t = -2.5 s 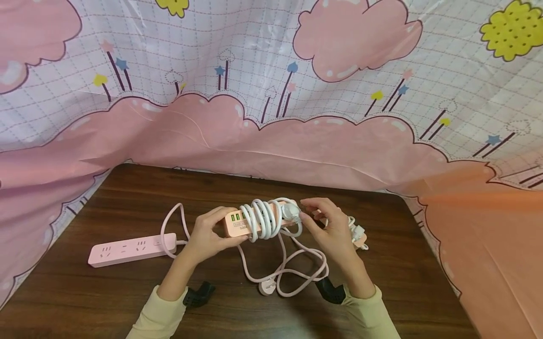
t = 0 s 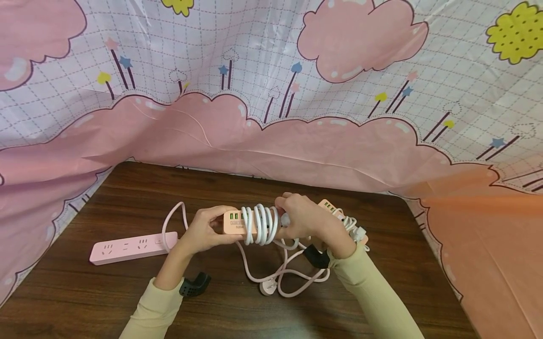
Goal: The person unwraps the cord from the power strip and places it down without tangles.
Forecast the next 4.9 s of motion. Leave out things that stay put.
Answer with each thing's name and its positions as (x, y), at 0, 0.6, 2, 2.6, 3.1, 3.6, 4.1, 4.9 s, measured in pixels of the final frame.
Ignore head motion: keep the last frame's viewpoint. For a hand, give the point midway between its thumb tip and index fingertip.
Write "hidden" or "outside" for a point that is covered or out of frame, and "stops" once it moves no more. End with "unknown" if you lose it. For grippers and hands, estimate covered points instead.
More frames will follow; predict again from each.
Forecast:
right hand: (282, 224) (284, 220) (289, 218) (289, 219) (290, 217) (290, 219) stops

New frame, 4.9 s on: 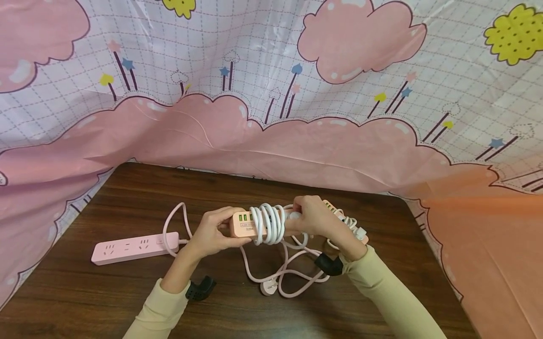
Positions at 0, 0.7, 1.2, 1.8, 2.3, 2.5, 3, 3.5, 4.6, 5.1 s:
peach power strip with white cord: (269, 223) (269, 223) (270, 223) (270, 224) (270, 218) (271, 217) (269, 216) (270, 215) (274, 217) (274, 213)
left hand: (252, 227) (251, 226) (252, 226) (253, 226) (253, 221) (253, 220) (253, 221) (256, 221) (260, 222) (261, 220)
right hand: (295, 219) (292, 223) (292, 224) (296, 221) (296, 214) (299, 214) (300, 211) (297, 211) (302, 206) (299, 202)

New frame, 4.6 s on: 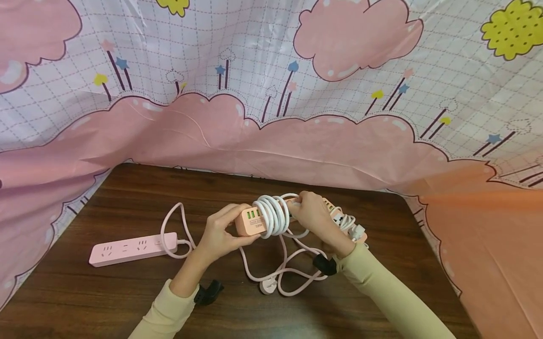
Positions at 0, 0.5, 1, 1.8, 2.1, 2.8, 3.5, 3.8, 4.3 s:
right hand: (300, 205) (297, 200) (291, 214) (293, 215) (293, 214) (294, 218) (300, 215) (299, 216) (295, 212)

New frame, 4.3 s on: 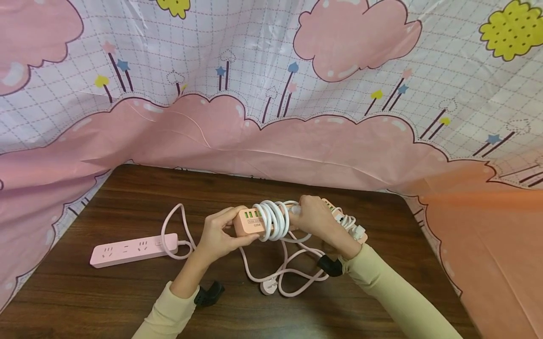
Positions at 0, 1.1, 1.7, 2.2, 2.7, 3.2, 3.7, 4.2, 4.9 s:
right hand: (296, 212) (302, 210) (302, 209) (298, 204) (295, 219) (296, 220) (297, 221) (295, 229) (299, 225)

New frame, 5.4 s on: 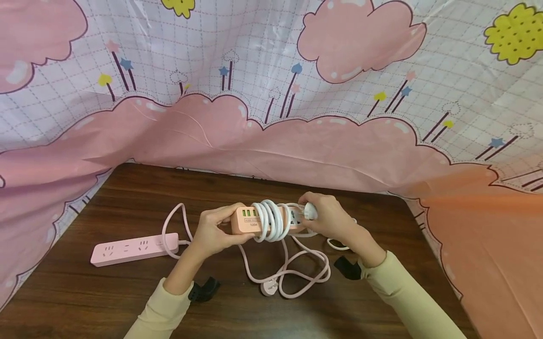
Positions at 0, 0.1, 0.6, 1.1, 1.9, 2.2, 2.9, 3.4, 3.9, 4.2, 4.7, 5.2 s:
peach power strip with white cord: (271, 219) (268, 216) (256, 202) (258, 207) (272, 213) (273, 216) (271, 222) (251, 202) (251, 208) (249, 209) (236, 195) (230, 188)
left hand: (253, 219) (251, 218) (237, 205) (235, 206) (247, 209) (247, 211) (244, 215) (228, 202) (225, 205) (225, 206) (212, 194) (205, 187)
right hand: (303, 208) (302, 209) (300, 228) (312, 215) (281, 243) (282, 207) (286, 207) (318, 212) (333, 197) (372, 186) (404, 236) (388, 282)

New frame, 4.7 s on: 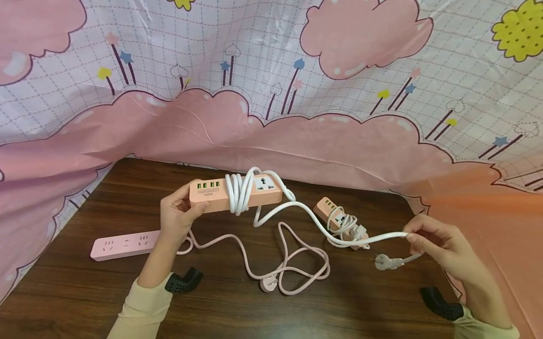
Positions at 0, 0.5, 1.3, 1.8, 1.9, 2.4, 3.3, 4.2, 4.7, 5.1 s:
left hand: (213, 191) (206, 183) (212, 186) (214, 188) (214, 188) (214, 189) (209, 189) (213, 192) (206, 185) (204, 185)
right hand: (405, 235) (388, 280) (360, 281) (305, 234) (299, 238) (293, 246) (324, 226) (348, 195) (339, 229) (339, 226)

